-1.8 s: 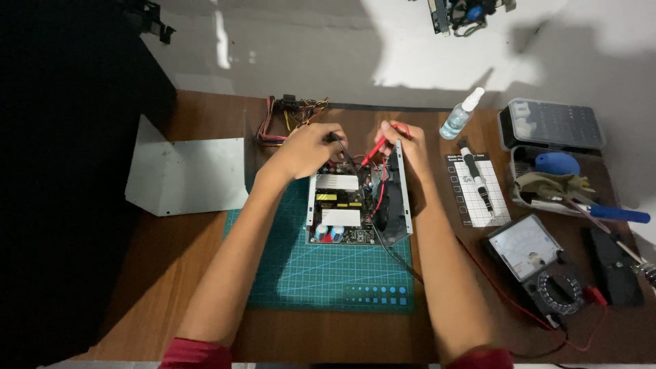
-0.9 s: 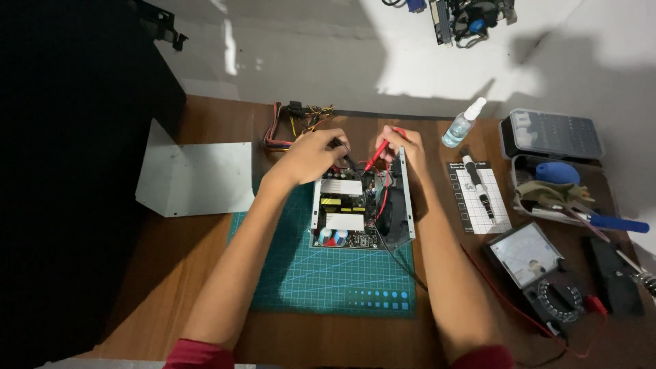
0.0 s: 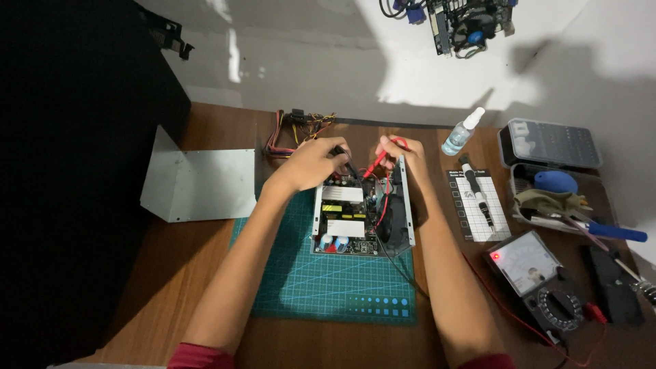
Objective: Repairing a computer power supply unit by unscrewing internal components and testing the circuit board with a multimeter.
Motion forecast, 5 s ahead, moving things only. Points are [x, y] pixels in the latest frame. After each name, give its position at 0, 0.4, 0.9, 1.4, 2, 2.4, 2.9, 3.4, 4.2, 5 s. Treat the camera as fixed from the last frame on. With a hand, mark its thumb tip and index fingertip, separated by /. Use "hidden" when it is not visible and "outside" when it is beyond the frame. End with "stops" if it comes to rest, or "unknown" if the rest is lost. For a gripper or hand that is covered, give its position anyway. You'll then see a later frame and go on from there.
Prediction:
left hand: [348, 157]/[349, 164] [349, 159]/[350, 166] [349, 162]/[351, 168] [349, 164]/[352, 171] [349, 165]/[352, 170] [352, 164]/[356, 168] [353, 169]/[355, 172] [350, 164]/[352, 172] stops

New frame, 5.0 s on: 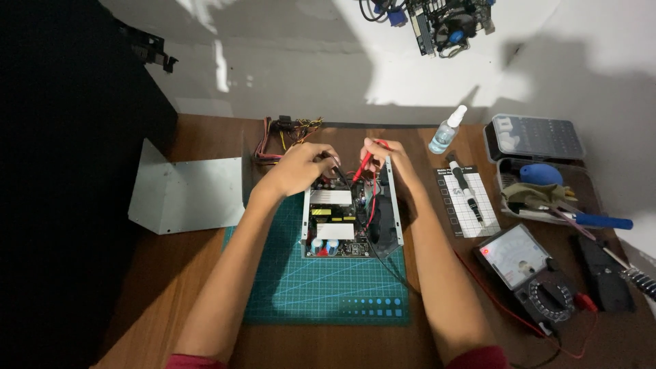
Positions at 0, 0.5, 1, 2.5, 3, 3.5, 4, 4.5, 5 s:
right hand: [365, 142]/[359, 160] [366, 141]/[361, 160] [367, 138]/[361, 157] [368, 138]/[363, 158] [370, 136]/[364, 155] [370, 137]/[364, 158] [369, 137]/[363, 158] [369, 136]/[364, 156] [379, 133]/[372, 148]

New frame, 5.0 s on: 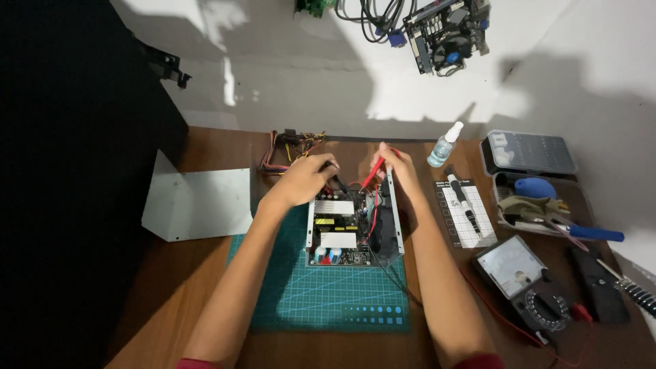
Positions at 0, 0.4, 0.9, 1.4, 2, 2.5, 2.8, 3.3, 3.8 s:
red multimeter probe: [373, 171] [380, 146] [381, 143] [365, 169] [363, 178] [363, 181] stops
black multimeter probe: [336, 176] [333, 171] [337, 161] [349, 172] [354, 174] stops
left hand: [338, 172]/[340, 176] [332, 165]/[334, 172] [337, 158]/[338, 163] [356, 187]/[360, 176] [360, 189]/[356, 180] stops
right hand: [380, 147]/[374, 161] [400, 138]/[387, 141] [401, 124]/[388, 132] [356, 156]/[361, 165] [366, 172]/[371, 173] stops

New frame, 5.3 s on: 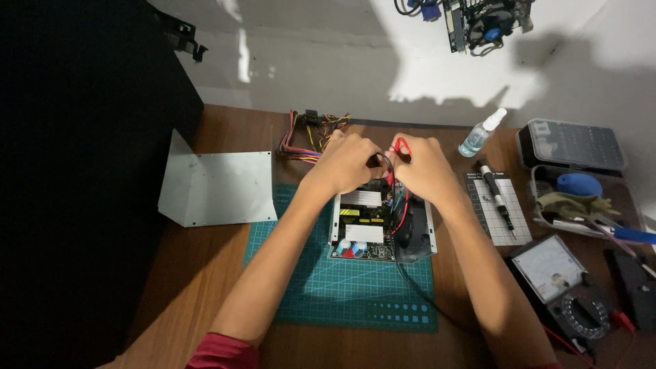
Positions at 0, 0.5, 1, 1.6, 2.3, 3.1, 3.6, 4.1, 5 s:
left hand: [385, 177]/[377, 162] [386, 174]/[375, 167] [387, 170]/[374, 171] [386, 169]/[376, 170] [385, 171]/[373, 174] [388, 168]/[377, 169] [390, 168]/[380, 166] [388, 169]/[379, 166] [387, 174]/[375, 176]

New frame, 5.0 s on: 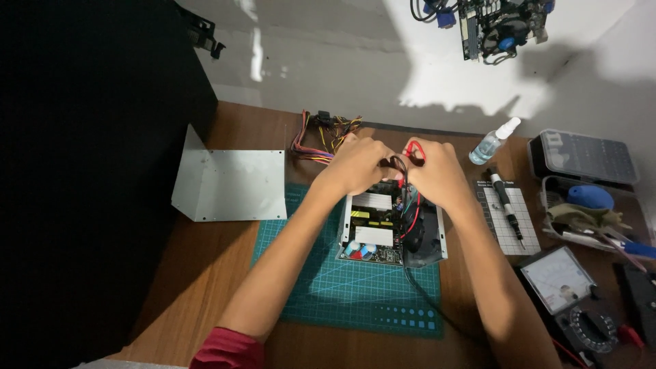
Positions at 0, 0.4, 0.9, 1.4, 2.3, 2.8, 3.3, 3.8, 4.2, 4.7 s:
right hand: [407, 160]/[411, 171] [407, 159]/[410, 169] [403, 165]/[406, 168] [396, 168]/[408, 174] [394, 170]/[409, 176] [405, 164]/[413, 170] stops

